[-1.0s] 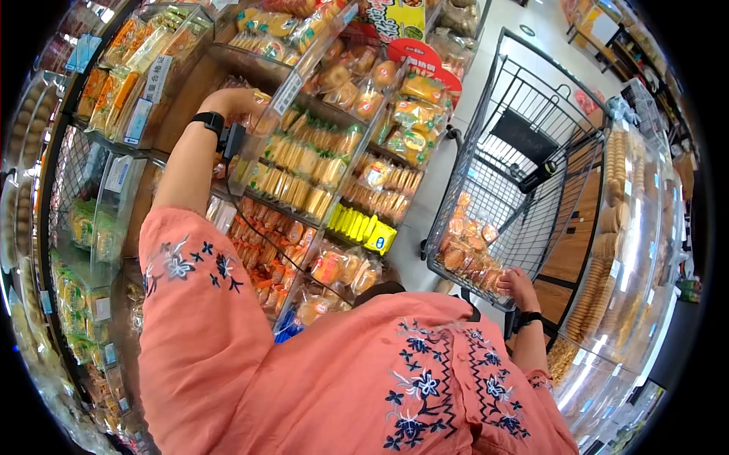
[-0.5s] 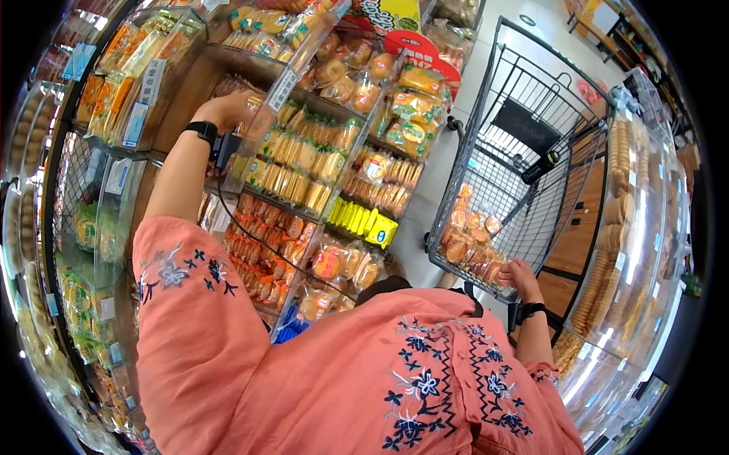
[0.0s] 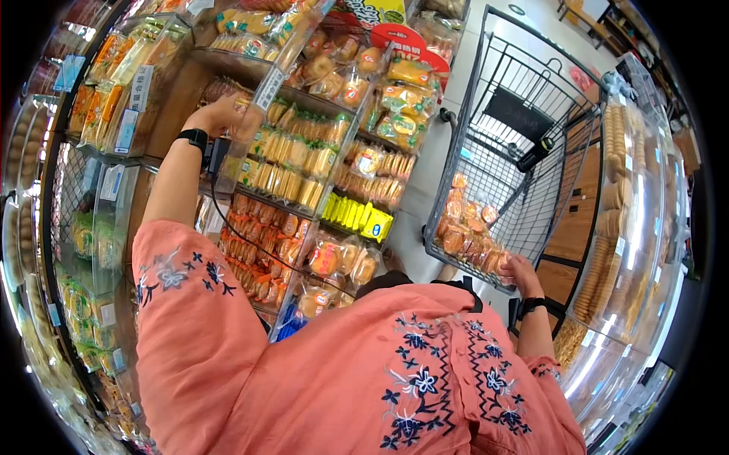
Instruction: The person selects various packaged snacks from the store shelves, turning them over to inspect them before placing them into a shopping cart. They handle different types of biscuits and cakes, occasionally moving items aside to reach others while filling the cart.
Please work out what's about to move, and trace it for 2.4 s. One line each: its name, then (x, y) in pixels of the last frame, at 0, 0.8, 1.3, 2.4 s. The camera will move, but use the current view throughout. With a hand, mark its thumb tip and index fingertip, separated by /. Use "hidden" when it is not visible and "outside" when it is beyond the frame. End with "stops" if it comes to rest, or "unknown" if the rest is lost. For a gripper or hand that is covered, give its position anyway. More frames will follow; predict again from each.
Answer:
clear-wrapped brown snack packets: (244, 116) (227, 115) (230, 118) (531, 229)
left hand: (251, 118)/(239, 95) (239, 115)/(227, 107) (235, 122)/(221, 113) (528, 242)/(526, 222)
right hand: (510, 257)/(505, 256) (516, 247)/(511, 250) (510, 234)/(506, 234) (541, 254)/(533, 256)

